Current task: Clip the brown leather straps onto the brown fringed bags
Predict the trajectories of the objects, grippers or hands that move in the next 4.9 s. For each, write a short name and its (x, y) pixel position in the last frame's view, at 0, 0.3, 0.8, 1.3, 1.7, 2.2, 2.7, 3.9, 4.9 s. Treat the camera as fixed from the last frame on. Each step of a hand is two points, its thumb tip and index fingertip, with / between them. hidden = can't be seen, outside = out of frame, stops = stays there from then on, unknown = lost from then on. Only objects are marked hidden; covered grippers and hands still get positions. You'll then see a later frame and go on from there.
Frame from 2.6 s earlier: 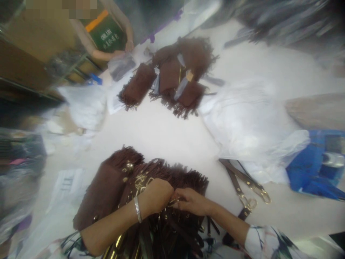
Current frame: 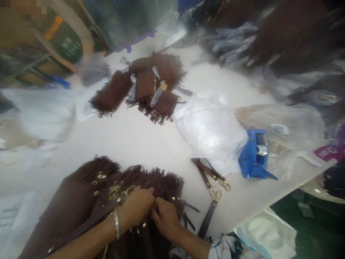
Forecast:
brown leather strap with gold clasp: (205, 179) (205, 179) (195, 168) (172, 161) (191, 162) (176, 189) (167, 200) (156, 209) (152, 218)
right hand: (153, 211)/(153, 212) (199, 187)/(199, 186) (190, 175)/(188, 179) (179, 153)/(178, 151) (171, 149)/(172, 149) (166, 172)/(165, 178) (164, 197)/(161, 201) (153, 213)/(154, 211) (152, 223)/(150, 217)

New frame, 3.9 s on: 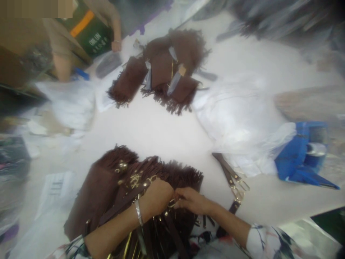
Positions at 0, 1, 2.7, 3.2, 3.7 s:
brown leather strap with gold clasp: (178, 204) (177, 212) hidden hidden hidden
right hand: (175, 207)/(175, 204) (174, 217)/(172, 210) unknown

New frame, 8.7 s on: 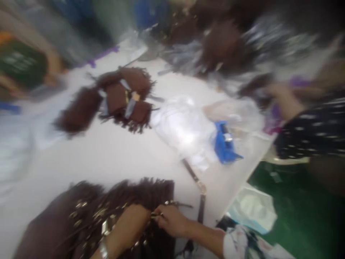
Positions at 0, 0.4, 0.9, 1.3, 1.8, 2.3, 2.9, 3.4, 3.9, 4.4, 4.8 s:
brown leather strap with gold clasp: (161, 218) (154, 220) (152, 225) (150, 226) (149, 215) (150, 201) (151, 186) (123, 189) stops
brown leather strap with gold clasp: (191, 173) (191, 173) (191, 173) (191, 173) (191, 173) (191, 173) (191, 173) (191, 173) (191, 173) (191, 173) (180, 171)
right hand: (160, 220)/(157, 222) (153, 221)/(152, 221) (151, 223)/(151, 224) (150, 226)/(150, 226) (149, 225)/(149, 230) (153, 201)/(152, 198) (158, 187)/(156, 188) (157, 222)/(154, 219) (159, 223)/(156, 222) (176, 200)/(173, 199) (183, 182)/(184, 182)

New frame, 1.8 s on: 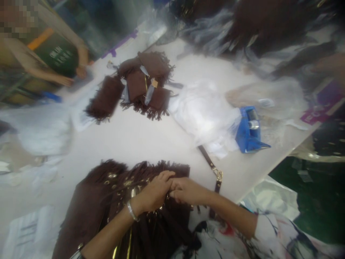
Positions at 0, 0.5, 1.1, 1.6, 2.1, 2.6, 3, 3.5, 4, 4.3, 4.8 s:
brown leather strap with gold clasp: (171, 189) (172, 178) (171, 167) (148, 166) stops
brown leather strap with gold clasp: (208, 159) (208, 159) (208, 159) (208, 159) (208, 159) (208, 159) (200, 157) (194, 150) (181, 165) (186, 185) (184, 193)
right hand: (174, 196)/(174, 199) (178, 176)/(176, 174) (180, 167)/(177, 169) (178, 197)/(175, 194) (180, 198)/(177, 196) (196, 181)/(193, 181) (202, 167)/(203, 167) (183, 153)/(180, 151) (175, 162)/(175, 164) (179, 182)/(177, 182) (179, 190)/(180, 191)

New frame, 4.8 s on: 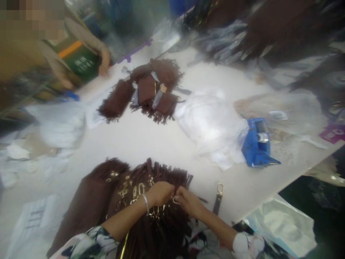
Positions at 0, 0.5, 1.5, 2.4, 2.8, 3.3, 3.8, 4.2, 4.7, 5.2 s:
brown leather strap with gold clasp: (182, 201) (182, 203) (178, 199) (176, 197) (176, 198) (177, 202) (176, 199) (176, 199) (178, 196) (170, 195)
right hand: (177, 197)/(178, 199) (179, 203)/(177, 201) (177, 198)/(177, 198) (175, 201)/(174, 195) (173, 201)/(174, 196) (174, 202)/(175, 200) (175, 200)/(175, 199) (175, 198)/(174, 198) (178, 195)/(177, 195) (170, 192)/(169, 187)

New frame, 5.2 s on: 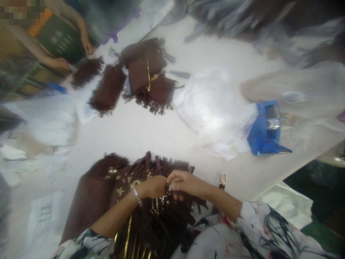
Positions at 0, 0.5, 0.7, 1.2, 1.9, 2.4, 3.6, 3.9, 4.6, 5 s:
brown leather strap with gold clasp: (171, 189) (149, 163) stops
brown leather strap with gold clasp: (222, 186) (222, 186) (222, 186) (226, 197) (207, 170) (205, 188) (197, 213) (196, 215) (203, 208) (204, 210)
left hand: (167, 190)/(170, 193) (174, 208)/(174, 205) (179, 203)/(173, 206) (177, 201)/(171, 200) (170, 195)/(162, 199) (172, 199)/(173, 203) (165, 204)/(170, 200) (164, 203)/(170, 200) (169, 195)/(169, 198) (169, 197)/(169, 199)
right hand: (171, 189)/(170, 184) (184, 213)/(181, 210) (180, 232)/(181, 234) (217, 187)/(223, 187) (201, 168)/(201, 167) (189, 189)/(188, 185) (177, 196)/(178, 201) stops

